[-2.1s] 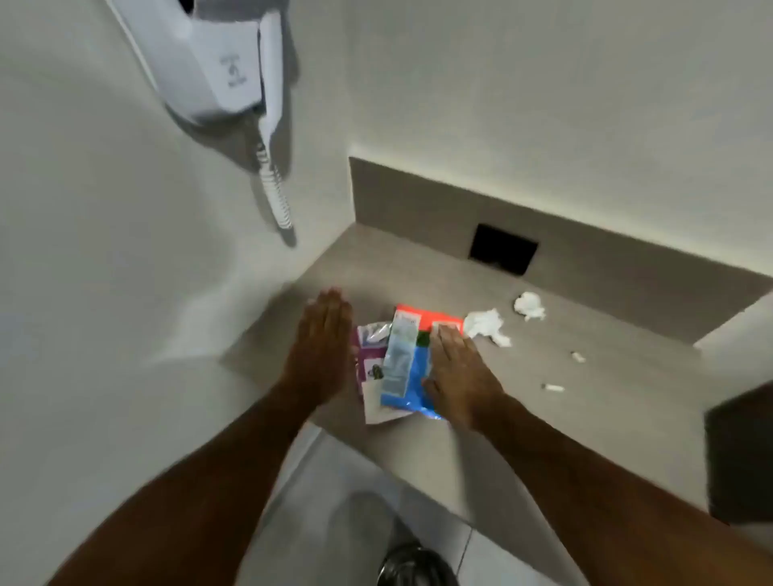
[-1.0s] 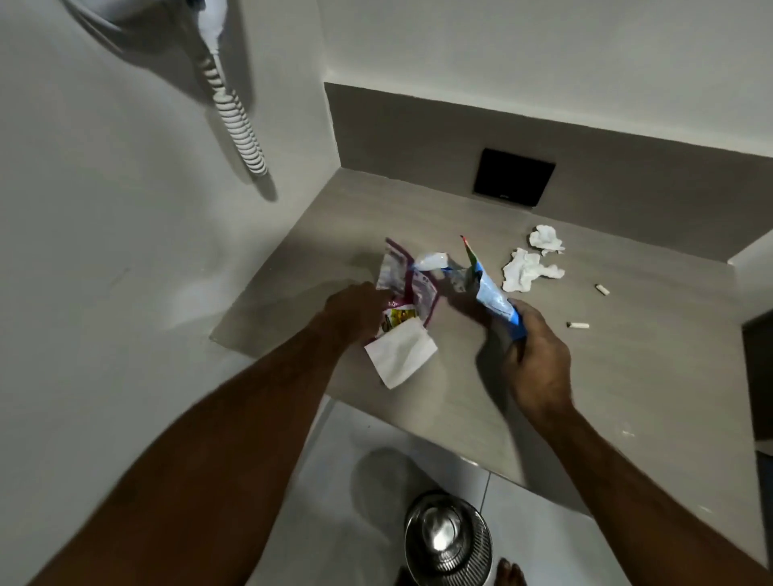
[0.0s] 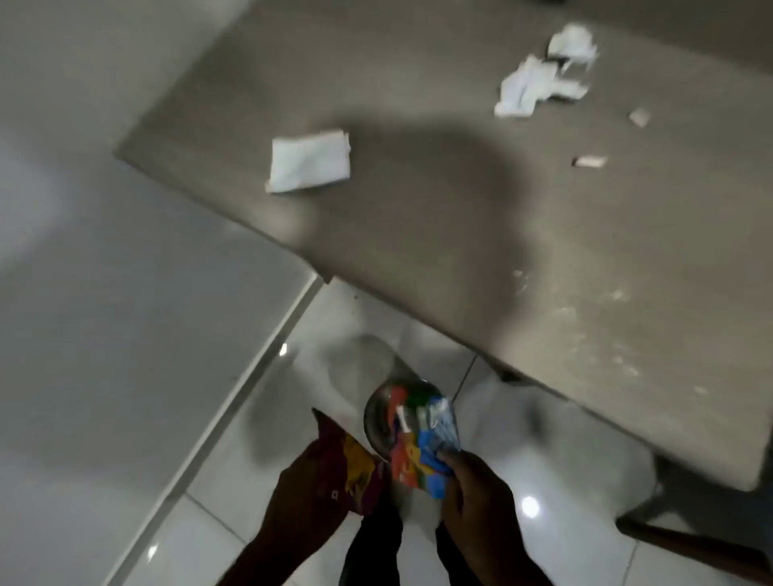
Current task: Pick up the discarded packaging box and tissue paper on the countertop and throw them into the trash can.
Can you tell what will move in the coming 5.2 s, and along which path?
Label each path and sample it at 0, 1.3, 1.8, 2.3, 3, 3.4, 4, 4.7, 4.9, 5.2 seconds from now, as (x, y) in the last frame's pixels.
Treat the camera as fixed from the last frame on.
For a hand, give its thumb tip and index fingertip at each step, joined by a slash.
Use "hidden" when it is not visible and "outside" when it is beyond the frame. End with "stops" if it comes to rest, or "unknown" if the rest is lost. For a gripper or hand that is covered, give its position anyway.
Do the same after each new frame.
blue and red snack packet: (422, 440) (400, 418) stops
flat folded white tissue: (309, 162) (309, 162) (379, 104) (381, 277) (382, 430) (386, 401) hidden hidden hidden hidden
large crumpled white tissue: (534, 87) (534, 87) (519, 82) (487, 87) (426, 422) (420, 405) hidden hidden hidden hidden
short white cigarette butt: (639, 117) (639, 117) (639, 117) (639, 117) hidden hidden hidden (586, 335) hidden hidden
left hand: (352, 485)/(346, 450) (267, 275)/(241, 231) (386, 126)/(389, 133) (480, 87)/(464, 98) (386, 439)/(383, 437) (389, 422)/(393, 401) (573, 124)/(559, 132) (519, 265)/(534, 245) (406, 408)/(411, 400) (388, 411)/(389, 409)
right hand: (452, 485)/(441, 465) (356, 349)/(350, 311) (518, 88)/(545, 54) (495, 75)/(507, 42) (422, 427)/(417, 413) (419, 420)/(420, 394) (684, 72)/(670, 79) (553, 296)/(544, 271) (426, 415)/(420, 395) (414, 419)/(413, 405)

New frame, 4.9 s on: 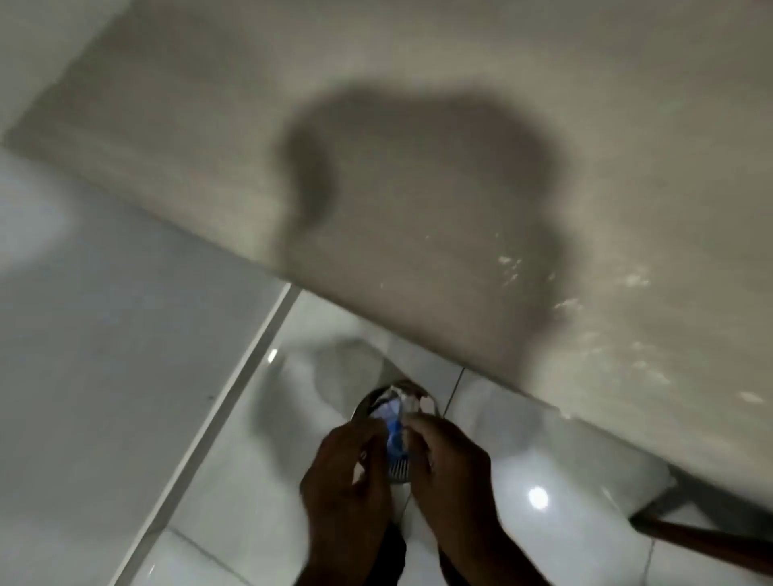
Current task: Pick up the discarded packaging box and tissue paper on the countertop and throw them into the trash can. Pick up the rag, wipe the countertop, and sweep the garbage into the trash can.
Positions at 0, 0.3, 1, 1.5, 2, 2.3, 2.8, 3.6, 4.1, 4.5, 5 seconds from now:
blue and red snack packet: (390, 425) (390, 425) (390, 425) (390, 425) (390, 425) (390, 425) (390, 425) (410, 463) (459, 490) (456, 496) (417, 504)
large crumpled white tissue: hidden hidden hidden hidden hidden hidden (400, 419) (445, 433) (507, 458) (504, 464) (461, 477)
small crumpled white tissue: hidden hidden hidden hidden hidden hidden (416, 422) (480, 434) (548, 465) (543, 472) (491, 489)
coral red rag: hidden hidden hidden outside outside outside (455, 444) outside outside outside (583, 555)
round metal mesh trash can: (396, 429) (396, 429) (396, 429) (396, 429) (396, 429) (396, 429) (396, 429) (429, 446) (489, 473) (482, 469) (449, 476)
left hand: (381, 435)/(385, 424) (373, 427)/(374, 424) (508, 27)/outside outside outside (474, 423)/(482, 410) (385, 464)/(375, 486) (390, 517)/(416, 498) (435, 534)/(450, 541) (433, 550)/(450, 532) (406, 529)/(421, 568)
right hand: (408, 439)/(399, 416) (402, 434)/(401, 418) (630, 138)/outside outside outside outside (459, 449)/(458, 429) outside (759, 236)/(766, 186) (727, 231)/(736, 174) (601, 506)/(585, 434)

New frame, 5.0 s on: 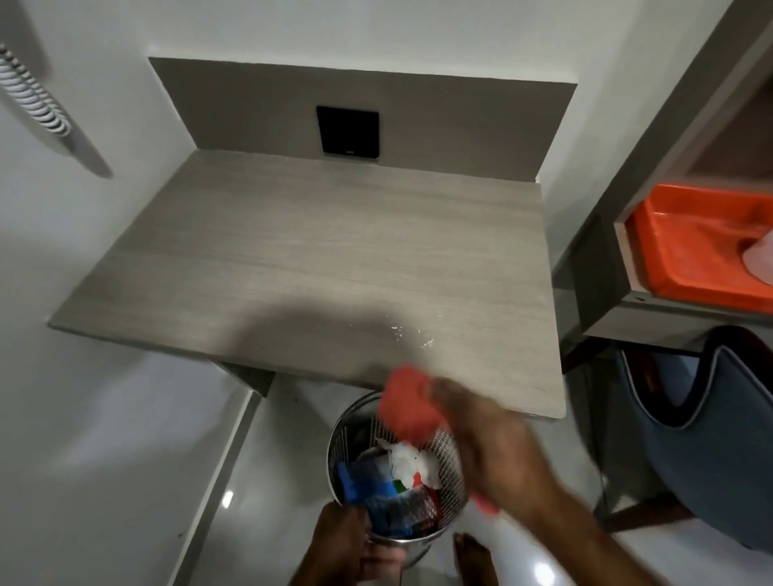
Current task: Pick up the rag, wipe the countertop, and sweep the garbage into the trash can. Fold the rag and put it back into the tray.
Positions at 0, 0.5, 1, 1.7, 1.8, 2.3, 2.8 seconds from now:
blue and red snack packet: (384, 495) (374, 477) (378, 503) (372, 504) (372, 504) (372, 504) hidden
large crumpled white tissue: (405, 463) (397, 439) hidden hidden hidden hidden hidden
small crumpled white tissue: (426, 469) (422, 446) hidden hidden hidden hidden hidden
coral red rag: (425, 420) (373, 327) (393, 474) (372, 460) (360, 444) (727, 357) outside
round metal mesh trash can: (399, 466) (383, 454) (395, 491) (383, 506) (383, 506) (383, 506) hidden
left hand: (379, 508)/(393, 529) (351, 499)/(373, 503) (377, 518)/(380, 518) (350, 440)/(361, 460) (366, 441)/(364, 446) (637, 274)/(641, 250) (769, 154)/(744, 139)
right hand: (447, 419)/(426, 385) (351, 343)/(339, 321) (404, 473)/(398, 456) (379, 480)/(381, 440) (365, 480)/(370, 436) (583, 440)/(590, 338) outside

